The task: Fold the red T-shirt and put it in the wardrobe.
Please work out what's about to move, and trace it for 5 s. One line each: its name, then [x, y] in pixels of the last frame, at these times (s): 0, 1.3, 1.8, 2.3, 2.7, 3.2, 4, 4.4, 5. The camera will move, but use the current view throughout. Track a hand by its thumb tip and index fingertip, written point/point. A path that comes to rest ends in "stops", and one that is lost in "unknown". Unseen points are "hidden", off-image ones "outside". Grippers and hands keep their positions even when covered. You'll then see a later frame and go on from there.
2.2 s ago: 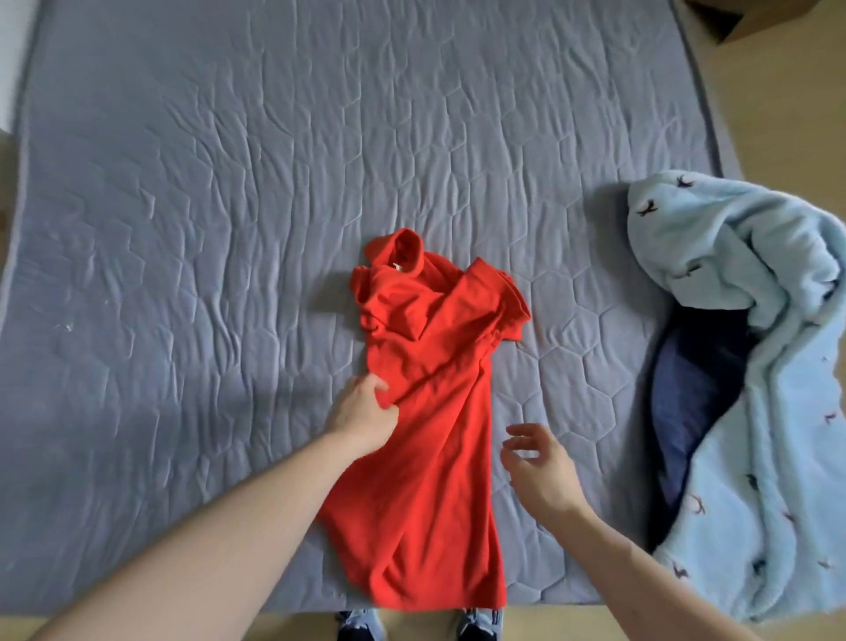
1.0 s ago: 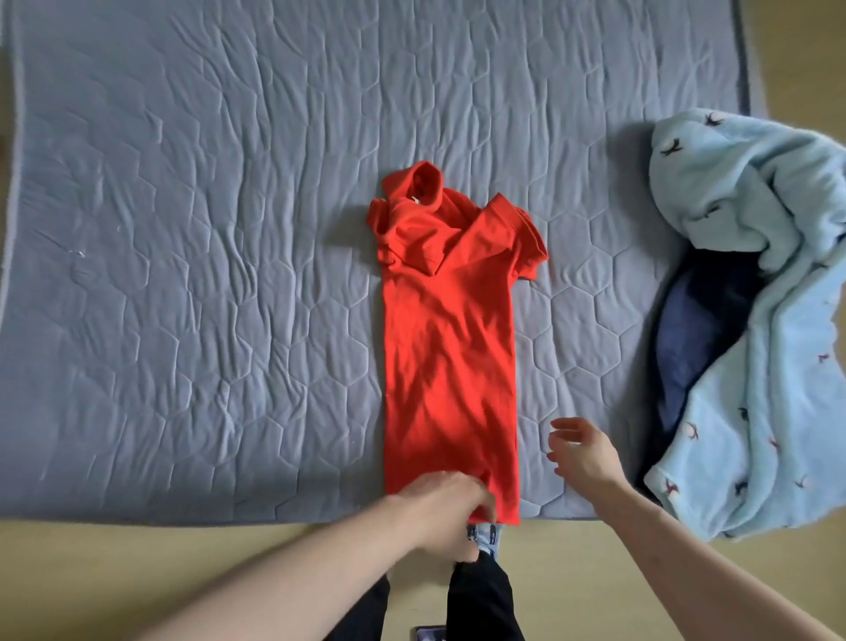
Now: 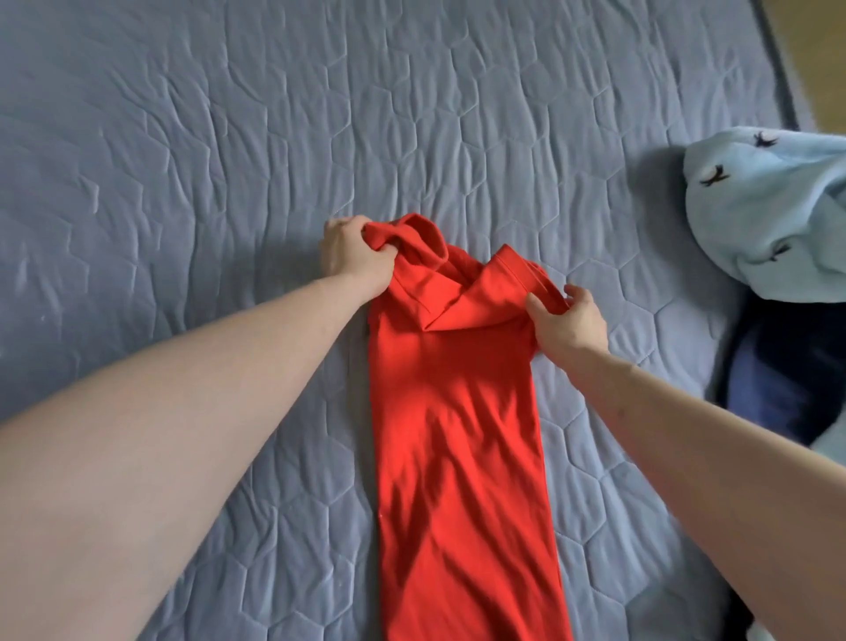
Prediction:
red T-shirt: [459, 423] [464, 537] [459, 546] [465, 548] [475, 618] outside [462, 635] [445, 627] outside
left hand: [391, 245]/[378, 238] [353, 560]/[395, 519] [397, 430]/[399, 398] [400, 447]/[402, 439] [401, 611]/[403, 591] outside outside/[428, 607] [409, 621]/[361, 589] [298, 639]/[305, 617]
right hand: [529, 294]/[567, 288] [573, 532]/[530, 506] [521, 437]/[541, 387] [519, 459]/[509, 428] [548, 600]/[541, 558] outside [536, 630]/[532, 615] [490, 595]/[532, 539] [469, 595]/[474, 561]

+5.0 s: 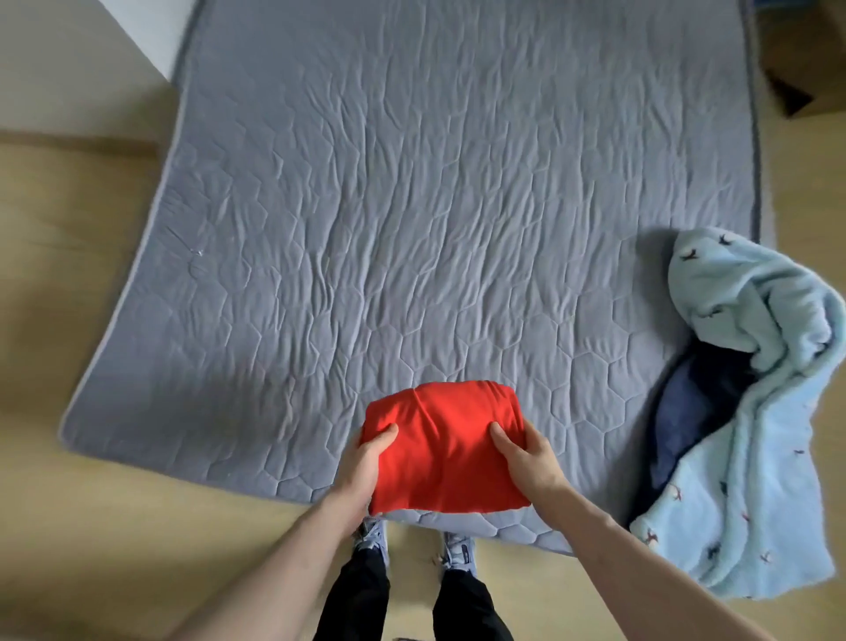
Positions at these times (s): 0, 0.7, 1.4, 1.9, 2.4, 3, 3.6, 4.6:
left hand: [400, 426]/[394, 429] outside unknown
right hand: [490, 424]/[492, 418] outside unknown

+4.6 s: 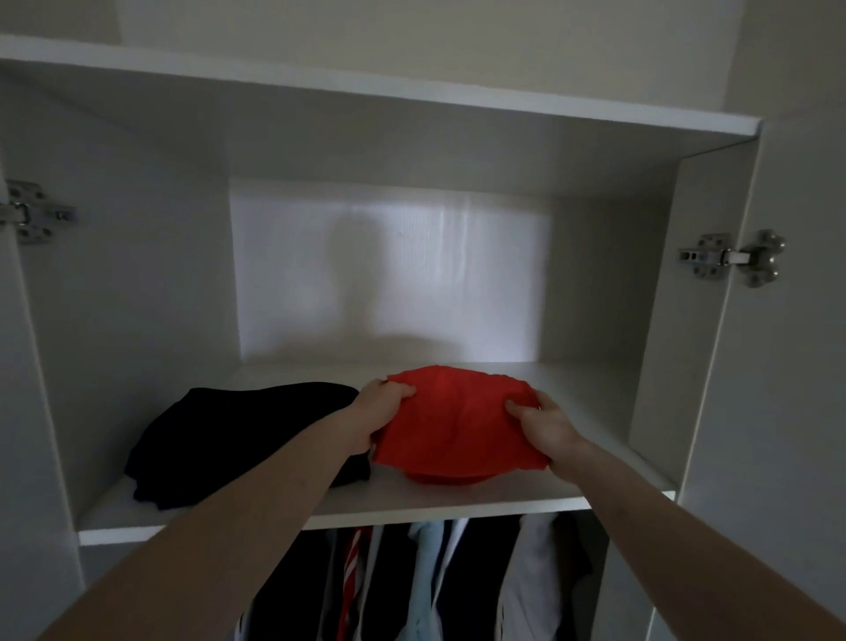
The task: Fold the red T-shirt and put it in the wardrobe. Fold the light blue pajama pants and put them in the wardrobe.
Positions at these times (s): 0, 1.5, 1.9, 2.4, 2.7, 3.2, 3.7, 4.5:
red T-shirt: [456, 423] [482, 503] [482, 503] hidden hidden hidden hidden hidden
left hand: [416, 390]/[414, 398] outside unknown
right hand: [507, 400]/[516, 392] outside unknown

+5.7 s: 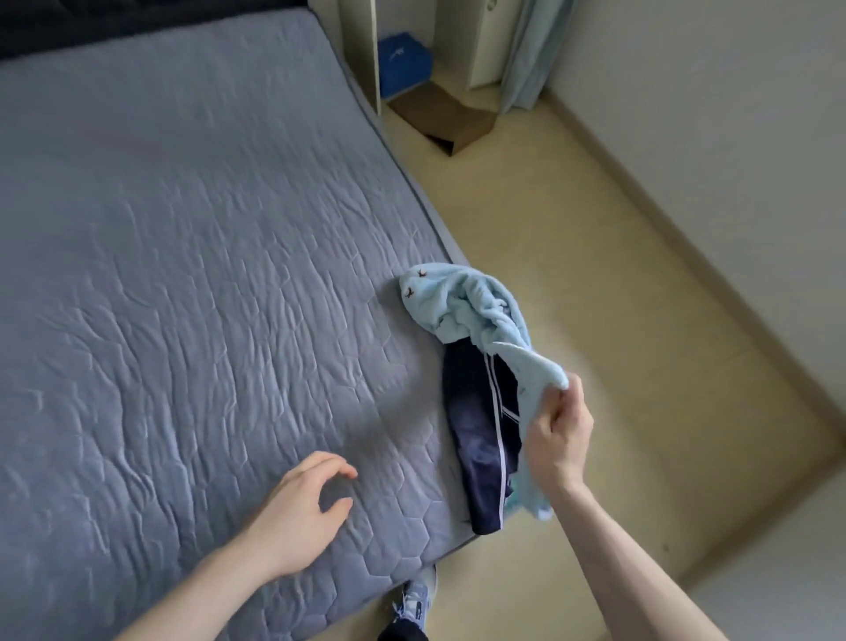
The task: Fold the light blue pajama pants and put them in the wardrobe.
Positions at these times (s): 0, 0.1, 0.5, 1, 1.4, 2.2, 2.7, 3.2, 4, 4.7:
light blue pajama pants: [509, 346] [507, 338] [140, 319] [92, 577] [238, 516] [320, 478] [145, 384] outside outside [183, 453]
left hand: [347, 499]/[358, 481] [337, 488]/[349, 460] outside outside [44, 587]/[42, 599] [257, 411]/[258, 403] outside unknown
right hand: [554, 388]/[545, 400] [550, 315]/[551, 339] unknown

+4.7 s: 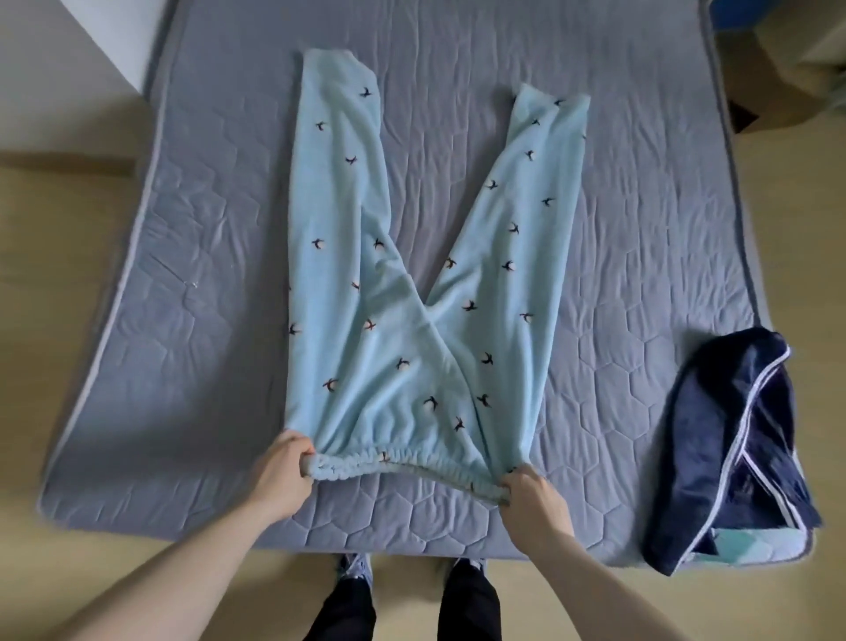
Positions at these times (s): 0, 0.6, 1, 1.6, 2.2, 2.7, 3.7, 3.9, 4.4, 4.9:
light blue pajama pants: [426, 324] [418, 319] [419, 319] [483, 306] [490, 309] [483, 288] [502, 260] [499, 257] [500, 243] [509, 265]
left hand: [300, 474]/[309, 468] [324, 457]/[293, 450] [326, 442]/[317, 430] [495, 429]/[523, 392] [464, 357]/[472, 354] [454, 221]/[428, 209] [584, 188]/[570, 169] [546, 166]/[536, 157] [592, 107]/[600, 63] [556, 240]/[531, 227]
right hand: [512, 497]/[501, 490] [438, 465]/[433, 422] [438, 457]/[428, 433] [577, 442]/[558, 420] [534, 376]/[532, 360] [539, 284]/[563, 271] [533, 287]/[554, 272] stops

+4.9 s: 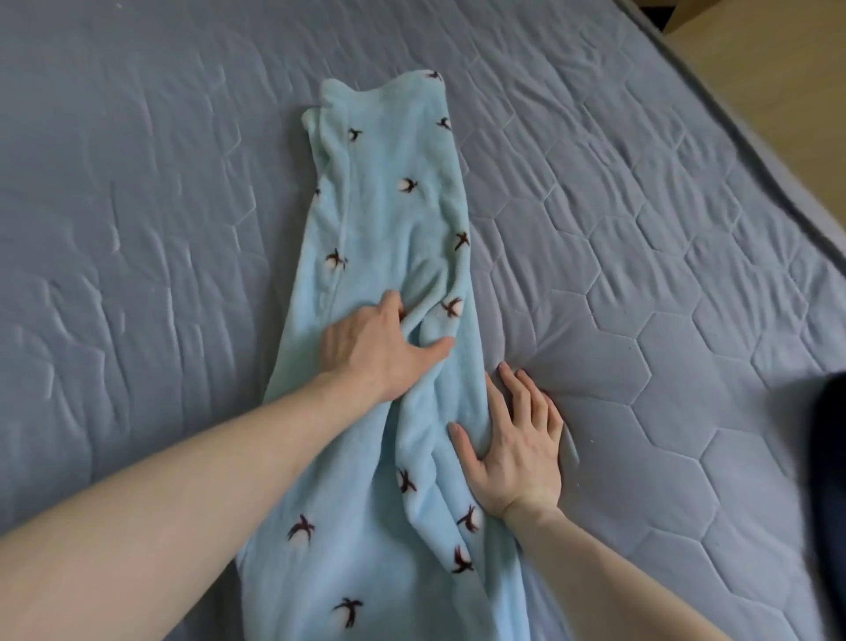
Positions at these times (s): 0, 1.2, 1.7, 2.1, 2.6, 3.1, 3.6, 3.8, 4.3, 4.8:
light blue pajama pants: [383, 416] [388, 553] [382, 551] [369, 592] outside outside [394, 604] [388, 607] outside outside
left hand: [448, 334]/[399, 324] outside outside outside unknown
right hand: [456, 424]/[485, 374] [527, 594]/[523, 606] outside outside unknown

